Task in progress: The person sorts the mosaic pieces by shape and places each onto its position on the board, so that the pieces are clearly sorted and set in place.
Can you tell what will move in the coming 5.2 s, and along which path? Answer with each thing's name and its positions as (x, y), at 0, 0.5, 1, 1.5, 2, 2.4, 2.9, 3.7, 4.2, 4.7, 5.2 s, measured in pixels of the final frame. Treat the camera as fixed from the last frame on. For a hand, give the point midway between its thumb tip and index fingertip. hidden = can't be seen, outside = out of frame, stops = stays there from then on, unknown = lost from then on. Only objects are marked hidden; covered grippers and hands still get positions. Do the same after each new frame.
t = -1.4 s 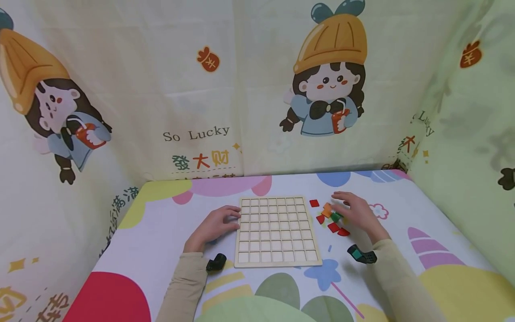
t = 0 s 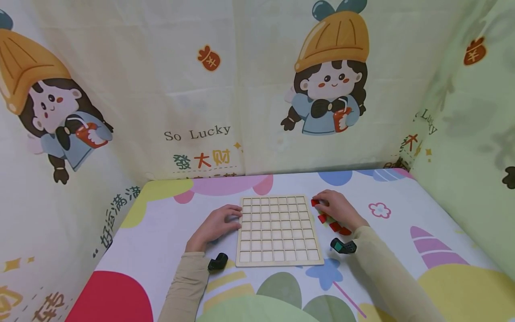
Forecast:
red square tile: (315, 203) (316, 203) (309, 199) (298, 200) (287, 204) (280, 208) (276, 210) (271, 214) (267, 216) stops
right hand: (315, 205) (313, 205) (306, 202) (296, 202) (285, 206) (278, 211) (275, 212) (269, 215) (265, 217) stops

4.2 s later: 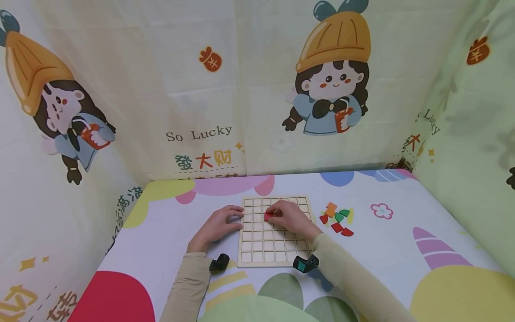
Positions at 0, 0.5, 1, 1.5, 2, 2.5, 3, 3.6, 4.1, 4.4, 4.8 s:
right hand: (266, 218) (265, 218) (265, 218) (265, 218) (265, 218) (265, 217) (273, 211) (292, 209) (311, 206) (324, 204) (331, 203)

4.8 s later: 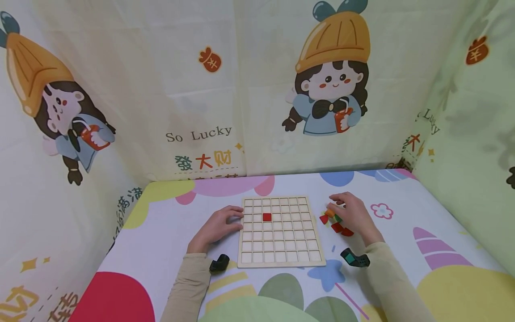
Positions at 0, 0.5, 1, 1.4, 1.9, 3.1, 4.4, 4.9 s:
light orange square tile: (332, 207) (332, 206) (331, 207) (326, 205) (323, 204) (319, 202) (291, 206) (284, 211)
right hand: (331, 204) (332, 205) (331, 207) (329, 206) (322, 205) (318, 206) (289, 209) (283, 212)

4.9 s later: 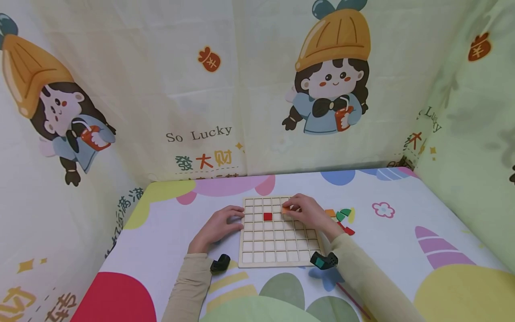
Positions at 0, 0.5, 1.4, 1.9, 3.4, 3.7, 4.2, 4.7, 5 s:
right hand: (284, 212) (279, 216) (275, 217) (275, 218) (274, 218) (278, 215) (295, 212) (312, 221) (318, 225)

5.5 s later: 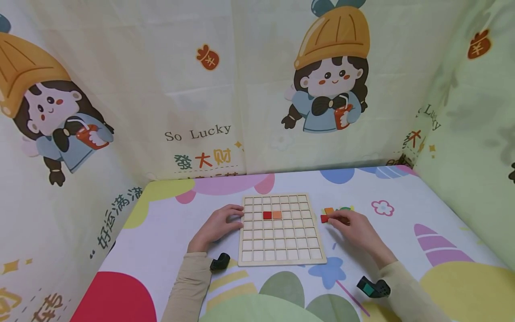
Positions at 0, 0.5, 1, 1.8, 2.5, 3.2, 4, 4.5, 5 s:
orange square tile: (329, 211) (329, 211) (329, 211) (328, 209) (327, 208) (319, 202) (299, 206) (290, 210) (287, 214)
right hand: (330, 221) (339, 215) (332, 212) (328, 211) (326, 209) (319, 204) (297, 208) (289, 211) (285, 215)

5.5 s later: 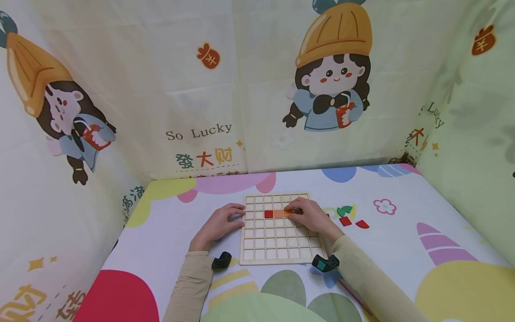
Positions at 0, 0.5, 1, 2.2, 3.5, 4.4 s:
right hand: (287, 214) (286, 215) (286, 215) (313, 214) (351, 219) (346, 226)

